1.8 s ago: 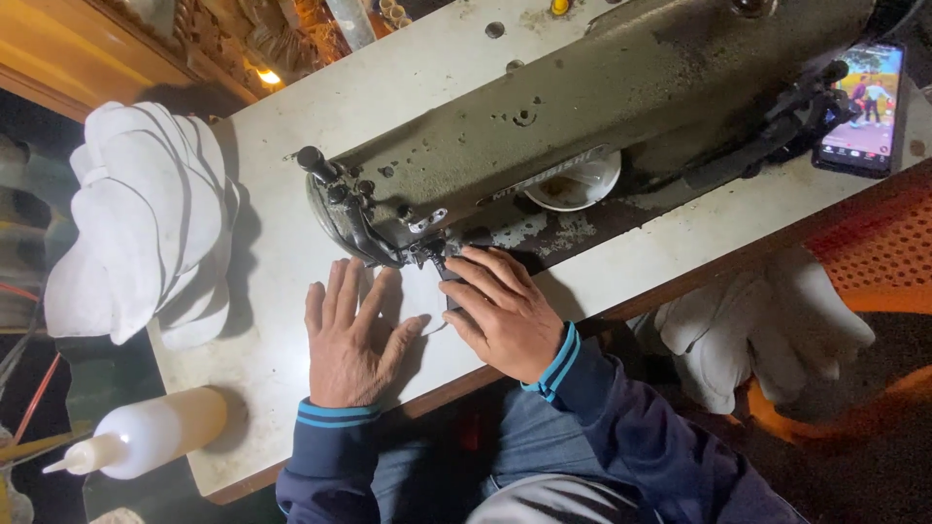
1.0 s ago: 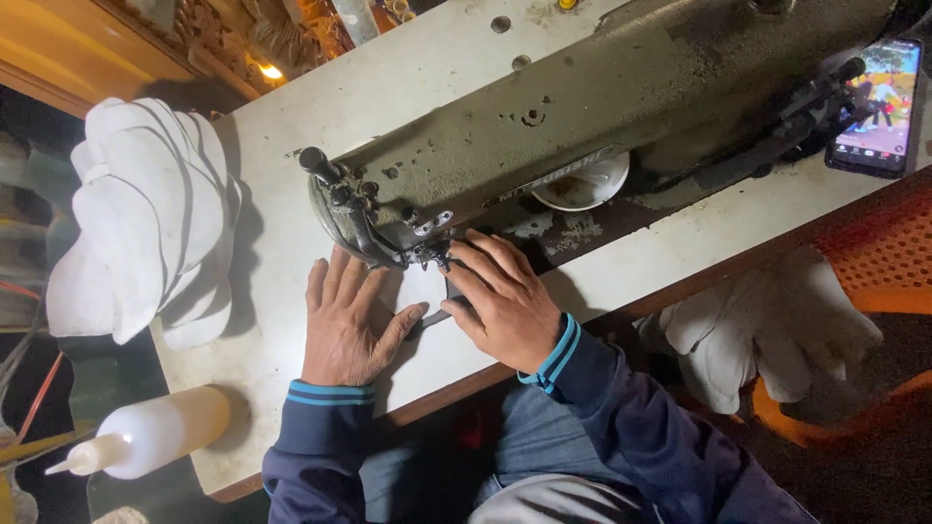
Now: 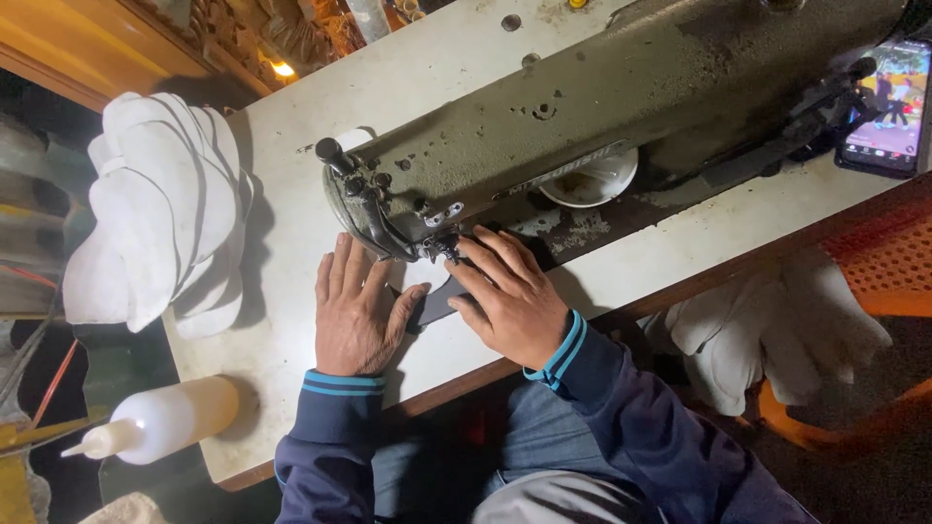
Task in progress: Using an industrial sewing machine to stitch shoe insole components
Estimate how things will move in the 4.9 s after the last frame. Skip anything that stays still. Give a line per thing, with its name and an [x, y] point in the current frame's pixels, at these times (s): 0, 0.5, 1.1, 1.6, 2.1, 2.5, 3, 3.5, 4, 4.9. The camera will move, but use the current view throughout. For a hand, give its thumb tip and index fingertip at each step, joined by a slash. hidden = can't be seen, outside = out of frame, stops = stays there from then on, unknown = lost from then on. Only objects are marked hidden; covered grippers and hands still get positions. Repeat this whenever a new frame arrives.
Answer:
white fabric insole: [382, 255] [358, 245] [352, 281] [400, 310] [426, 321] [436, 326] [438, 307] [436, 286] [439, 279] [422, 278]
white fabric insole: hidden hidden hidden hidden hidden hidden hidden [738, 343] [732, 348] [657, 348]
left hand: [424, 292]/[395, 244] [411, 290]/[385, 247] [420, 321]/[390, 282] [447, 341]/[416, 310] [485, 389]/[454, 349] [485, 412]/[466, 370] [475, 398]/[453, 348] [472, 391]/[452, 341] [466, 378]/[449, 333] [453, 348]/[435, 306]
right hand: [450, 298]/[447, 263] [449, 298]/[447, 262] [449, 298]/[445, 260] [460, 287]/[439, 265] [476, 282]/[441, 267] [473, 296]/[451, 277] [544, 414]/[536, 377] [686, 344]/[704, 334] [724, 357]/[732, 354] [701, 382]/[690, 333]

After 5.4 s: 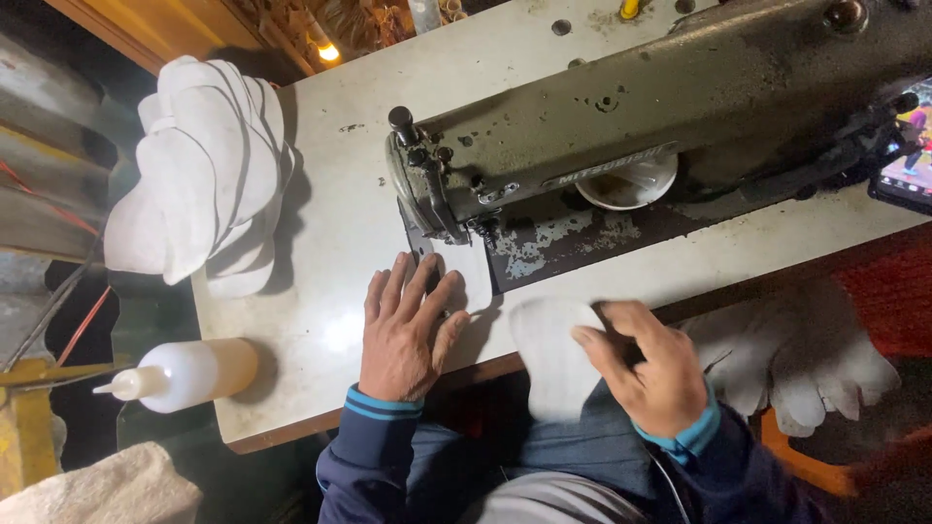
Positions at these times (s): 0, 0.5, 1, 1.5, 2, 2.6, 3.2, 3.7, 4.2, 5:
white fabric insole: [457, 256] [456, 252] [440, 235] [423, 202] [402, 186] [390, 176] [381, 167] [360, 170] [365, 192] [140, 122]
white fabric insole: [556, 357] [498, 392] [486, 393] [483, 383] [482, 363] [474, 347] [457, 322] [459, 303] [456, 294] [456, 281]
left hand: [462, 317]/[454, 276] [455, 304]/[450, 264] [454, 296]/[442, 252] [446, 289]/[438, 246] [435, 278]/[434, 241] [429, 265]/[430, 220] [418, 247]/[421, 209] [397, 239]/[367, 220] [368, 270]/[365, 258] [104, 199]/[108, 189]
right hand: [581, 339]/[588, 316] [511, 325]/[512, 299] [494, 319]/[489, 308] [485, 303]/[481, 295] [481, 288]/[476, 280] [476, 279]/[471, 268] [490, 300]/[487, 278] [484, 306]/[478, 280] stops

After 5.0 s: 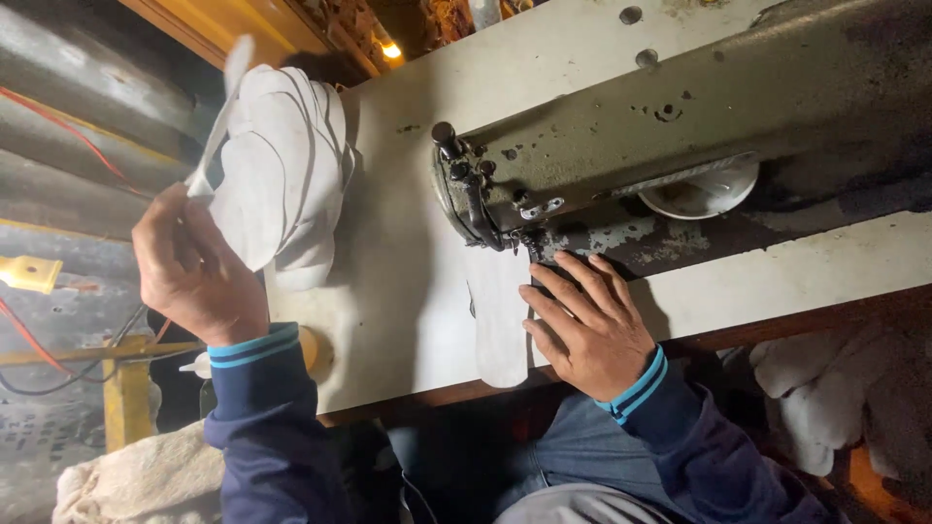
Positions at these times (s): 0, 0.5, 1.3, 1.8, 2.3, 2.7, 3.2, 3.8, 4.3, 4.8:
white fabric insole: [218, 131] [252, 186] stops
white fabric insole: [498, 288] [501, 281] [499, 268] [495, 257] [490, 256] [481, 244] [465, 222] [454, 208] [440, 205] [426, 262]
left hand: [186, 206]/[188, 197] [448, 306]/[438, 272] [504, 318]/[484, 268] [487, 282]/[482, 241] [485, 270]/[475, 226] [485, 264]/[473, 220] [484, 249]/[467, 207] [478, 237]/[463, 197] [471, 243]/[461, 205] [473, 314]/[450, 272]
right hand: [527, 319]/[523, 290] [528, 316]/[523, 290] [526, 312]/[524, 288] [525, 307]/[524, 280] [521, 308]/[521, 280] [519, 309]/[518, 278] [519, 310]/[513, 282] [516, 310]/[512, 276] [516, 307]/[519, 267] [519, 306]/[524, 264]

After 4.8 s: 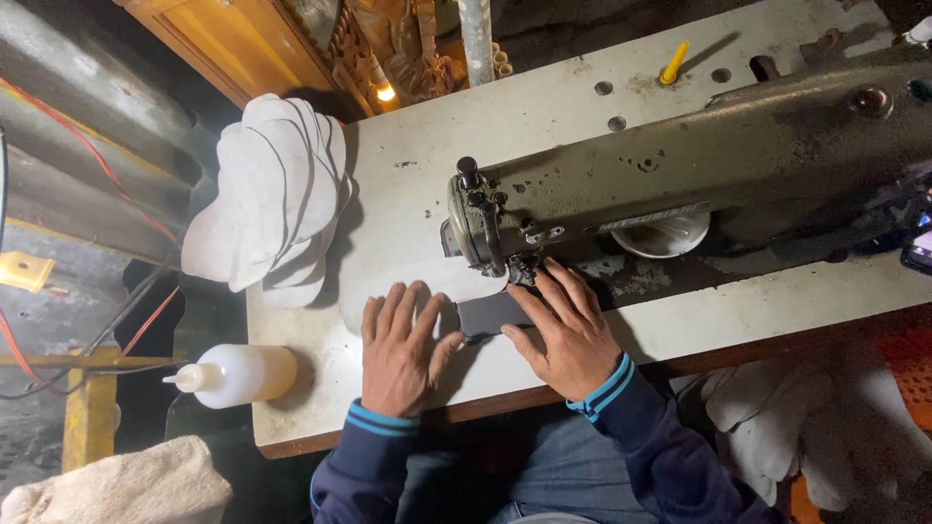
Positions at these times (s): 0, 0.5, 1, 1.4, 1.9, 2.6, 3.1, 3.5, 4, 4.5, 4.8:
white fabric insole: [419, 285] [454, 327] [496, 343] [499, 338] [492, 323] [490, 306] [485, 294] [482, 285] [478, 278] [472, 273] [469, 270]
left hand: [462, 335]/[441, 296] [487, 379]/[465, 341] [541, 417]/[518, 376] [537, 407]/[516, 368] [505, 374]/[486, 332] [493, 347]/[478, 295] [482, 323]/[472, 275] [478, 312]/[469, 267] [474, 303]/[463, 258] [470, 290]/[459, 251] [472, 294]/[463, 253]
right hand: [507, 329]/[513, 290] [519, 322]/[513, 289] [534, 319]/[511, 293] [535, 317]/[511, 295] [535, 318]/[511, 295] [533, 317]/[510, 300] [528, 317]/[512, 298] [525, 318]/[511, 300] [523, 319]/[512, 297] [515, 322]/[509, 296] [513, 325]/[507, 296]

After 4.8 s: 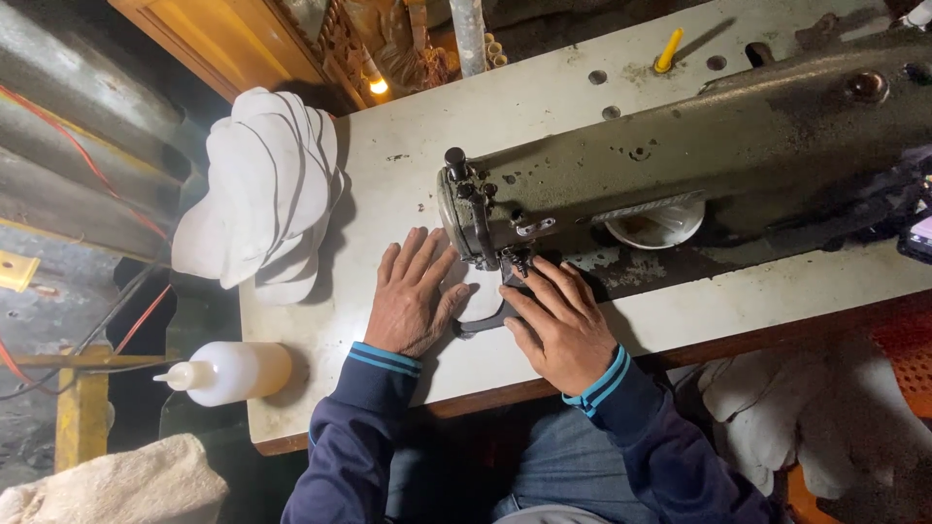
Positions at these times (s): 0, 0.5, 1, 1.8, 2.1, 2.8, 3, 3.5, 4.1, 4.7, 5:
white fabric insole: [463, 265] [449, 250] [432, 239] [459, 312] [485, 317] [496, 318] [493, 319] [490, 318] [494, 315] [499, 298] [491, 288]
left hand: [467, 289]/[457, 248] [469, 291]/[458, 252] [467, 295]/[457, 256] [495, 346]/[484, 313] [525, 357]/[508, 326] [499, 378]/[502, 345] [463, 362]/[469, 333] [481, 363]/[468, 328] [498, 373]/[477, 329] [494, 361]/[470, 310] [478, 335]/[460, 289]
right hand: [508, 320]/[501, 291] [506, 321]/[500, 291] [504, 326]/[501, 292] [510, 323]/[513, 287] [514, 319]/[514, 286] [527, 311]/[514, 289] [527, 311]/[514, 289] [526, 315]/[512, 295] [526, 313]/[513, 296] [528, 318]/[519, 297] [513, 334]/[511, 298]

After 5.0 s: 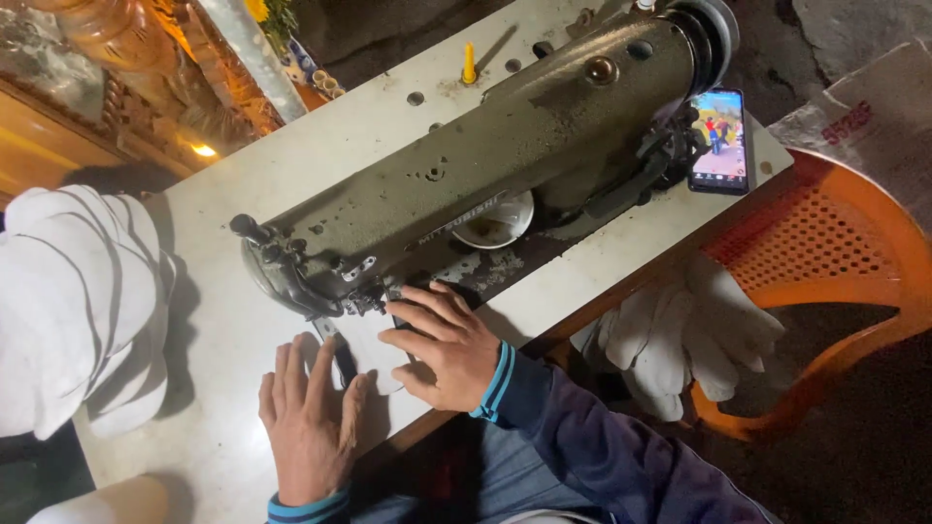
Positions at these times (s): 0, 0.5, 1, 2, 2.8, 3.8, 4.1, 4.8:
white fabric insole: [361, 332] [355, 327] [347, 329] [318, 299] [275, 309] [363, 381] [383, 377] [374, 370]
left hand: [363, 384]/[331, 343] [356, 362]/[330, 322] [346, 344]/[322, 301] [328, 323]/[322, 289] [327, 343]/[305, 310] [410, 424]/[373, 396] [444, 432]/[403, 393] [433, 428]/[405, 386]
right hand: [394, 372]/[383, 335] [388, 368]/[381, 333] [383, 373]/[375, 335] [385, 365]/[378, 334] [389, 363]/[384, 326] [404, 345]/[379, 324] [416, 340]/[381, 331] [420, 342]/[379, 348]

